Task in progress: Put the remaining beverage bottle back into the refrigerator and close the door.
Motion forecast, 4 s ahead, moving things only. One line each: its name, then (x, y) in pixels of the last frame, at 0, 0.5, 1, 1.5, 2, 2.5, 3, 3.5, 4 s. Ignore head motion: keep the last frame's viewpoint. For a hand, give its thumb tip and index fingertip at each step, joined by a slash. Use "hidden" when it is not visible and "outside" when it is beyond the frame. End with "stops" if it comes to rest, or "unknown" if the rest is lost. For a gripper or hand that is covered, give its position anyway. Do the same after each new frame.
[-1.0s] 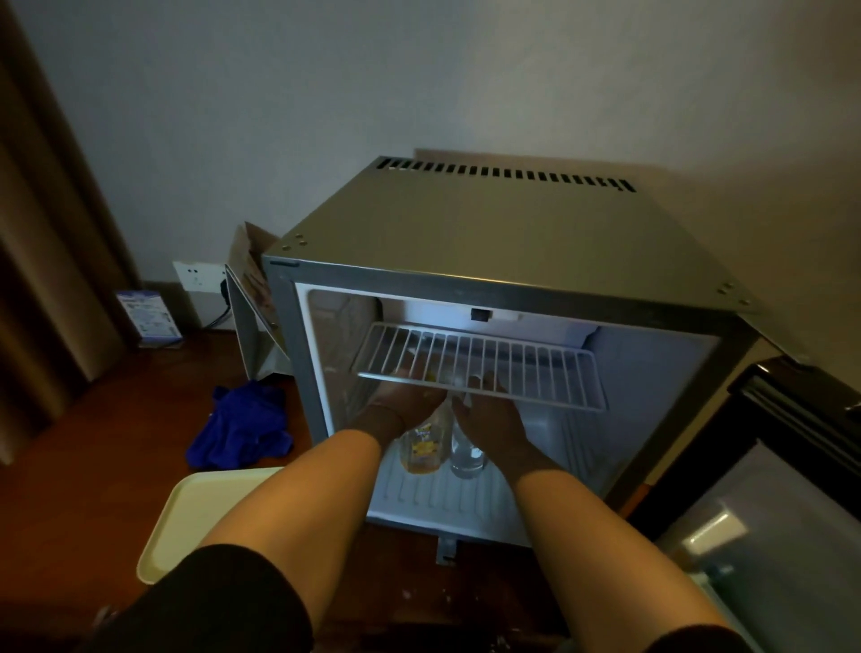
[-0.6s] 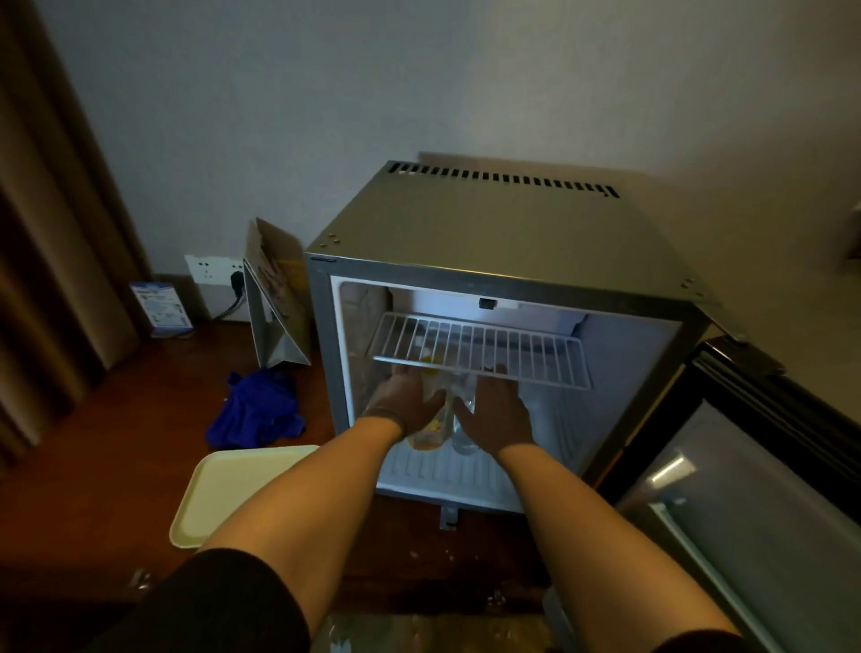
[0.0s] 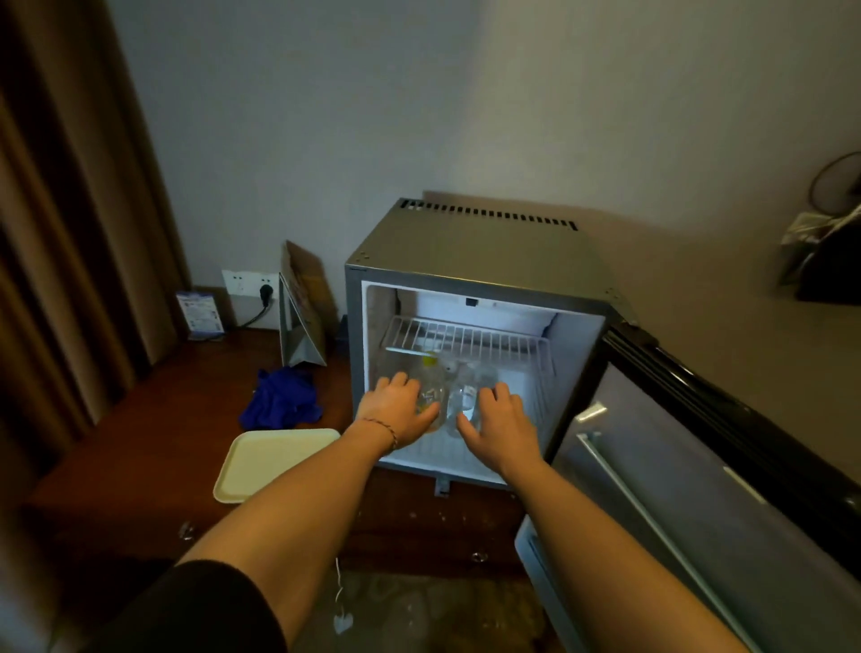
mini fridge door: (679, 505) (679, 505) (631, 508) (582, 520) (486, 500) (467, 442) (463, 408) (472, 399) (480, 402)
left hand: (437, 404)/(413, 395) (489, 515)/(447, 493) (568, 608)/(503, 560) outside/(426, 610) (326, 587)/(281, 558) (303, 391)/(274, 399) (343, 314)/(323, 329) (360, 333)/(336, 336) (327, 269)/(313, 344)
right hand: (459, 414)/(480, 406) (549, 493)/(584, 475) outside outside outside/(499, 512) (425, 413)/(440, 350) (431, 342)/(451, 297) (415, 327)/(455, 279) (412, 344)/(455, 282)

